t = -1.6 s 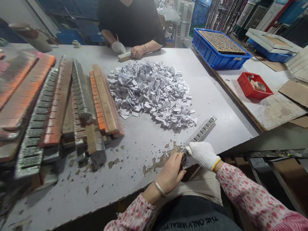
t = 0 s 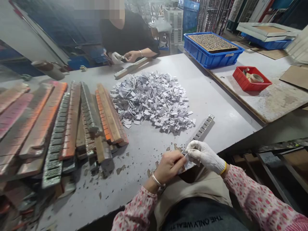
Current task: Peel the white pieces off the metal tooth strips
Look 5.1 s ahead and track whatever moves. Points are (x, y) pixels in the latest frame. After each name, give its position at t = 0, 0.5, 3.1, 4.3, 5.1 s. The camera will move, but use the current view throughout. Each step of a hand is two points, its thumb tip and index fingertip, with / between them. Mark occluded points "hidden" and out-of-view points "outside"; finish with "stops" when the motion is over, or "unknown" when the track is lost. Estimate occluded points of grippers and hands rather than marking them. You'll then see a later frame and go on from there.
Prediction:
small white piece: (186, 156) (191, 165) hidden hidden hidden
left hand: (186, 157)/(183, 165) (191, 165)/(183, 176) (185, 157)/(183, 161) (192, 172)/(191, 154) (189, 151)/(188, 147)
right hand: (188, 152)/(188, 153) (191, 156)/(191, 169) (183, 157)/(185, 163) (194, 143)/(199, 145) (197, 142)/(197, 150)

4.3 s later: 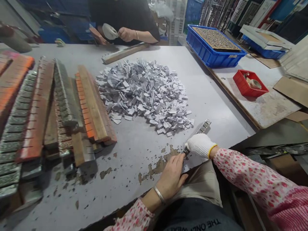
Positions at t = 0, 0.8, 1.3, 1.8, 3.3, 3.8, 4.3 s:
grey slotted metal strip: (185, 153) (186, 153) (189, 151) (188, 152) hidden hidden (170, 189)
left hand: (185, 174)/(185, 155) (184, 153)/(183, 148) unknown
right hand: (189, 144)/(193, 145) (193, 144)/(192, 151) (183, 158)/(184, 157) (188, 151)/(189, 159) unknown

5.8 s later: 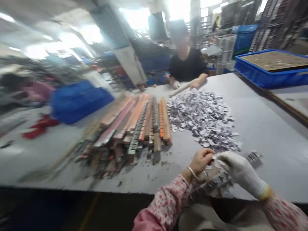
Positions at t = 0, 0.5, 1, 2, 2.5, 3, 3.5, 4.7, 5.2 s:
grey slotted metal strip: (224, 175) (224, 175) (224, 175) (224, 183) (208, 185) (204, 168) (206, 172) (205, 181) (210, 176)
small white piece: hidden hidden hidden hidden hidden (199, 156) (209, 178) hidden hidden
left hand: (212, 150)/(214, 156) (238, 168)/(234, 172) (231, 204)/(222, 209) (224, 207)/(228, 180) (206, 155)/(205, 151) (198, 160)/(197, 156) (210, 188)/(198, 192) (203, 152)/(201, 149) (205, 157)/(204, 160)

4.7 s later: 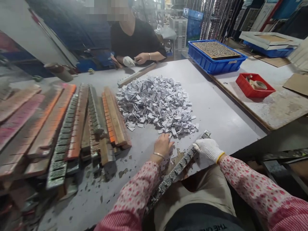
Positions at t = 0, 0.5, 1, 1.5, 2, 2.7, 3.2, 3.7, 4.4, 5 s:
grey slotted metal strip: (181, 166) (185, 162) (185, 162) (186, 160) (187, 159) (179, 166) (182, 161) (182, 161) (185, 160) (187, 160)
small white piece: hidden (176, 145) (184, 159) (194, 153) (199, 141) hidden hidden hidden hidden hidden
small white piece: hidden hidden hidden hidden hidden (171, 129) (182, 151) (185, 159) (201, 136) hidden
left hand: (174, 141)/(172, 139) (177, 145)/(177, 148) (184, 162)/(174, 169) (191, 161)/(189, 161) (191, 168)/(193, 151) (170, 131)/(170, 132) (182, 151)/(177, 155) (188, 162)/(179, 170) (191, 167)/(190, 149) (192, 168)/(193, 151)
right hand: (195, 144)/(199, 147) (180, 147)/(179, 144) (187, 158)/(188, 164) (197, 146)/(197, 156) (199, 139)/(203, 142) (196, 138)/(201, 142) (184, 152)/(186, 156) (188, 158)/(187, 163) (201, 136)/(204, 139) (200, 138)/(204, 141)

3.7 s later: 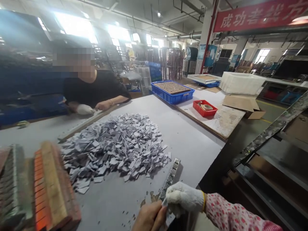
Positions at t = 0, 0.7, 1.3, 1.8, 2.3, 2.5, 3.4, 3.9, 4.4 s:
grey slotted metal strip: (160, 204) (167, 203) (170, 203) (168, 203) (165, 206) (159, 211) (159, 210) (163, 203) (170, 199)
small white piece: (165, 202) (180, 164) hidden hidden hidden hidden hidden hidden hidden
small white piece: hidden hidden hidden hidden hidden (152, 174) (173, 197) (176, 182) (183, 163)
left hand: (168, 205)/(161, 224) (176, 210)/(173, 185) (178, 212)/(176, 186) (178, 213)/(175, 186) (155, 170)/(154, 171) (151, 173)/(150, 177) (172, 201)/(164, 221) (174, 194)/(172, 195) (165, 205)/(173, 181)
right hand: (168, 199)/(169, 207) (180, 163)/(184, 166) (180, 166)/(185, 167) (182, 169)/(184, 170) (181, 162)/(186, 168) (177, 165)/(183, 171) (173, 192)/(177, 203) (178, 172)/(180, 182) (181, 162)/(186, 163)

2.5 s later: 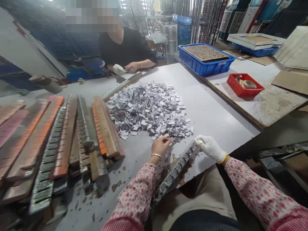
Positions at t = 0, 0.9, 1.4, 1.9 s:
grey slotted metal strip: (176, 169) (178, 169) (181, 165) (185, 163)
small white piece: (171, 140) (190, 164) (193, 153) (201, 139)
left hand: (171, 140)/(169, 142) (191, 168)/(181, 177) (190, 162)/(188, 161) (180, 166)/(189, 151)
right hand: (196, 140)/(200, 146) (191, 161)/(192, 169) (196, 146)/(197, 154) (200, 138)/(204, 140)

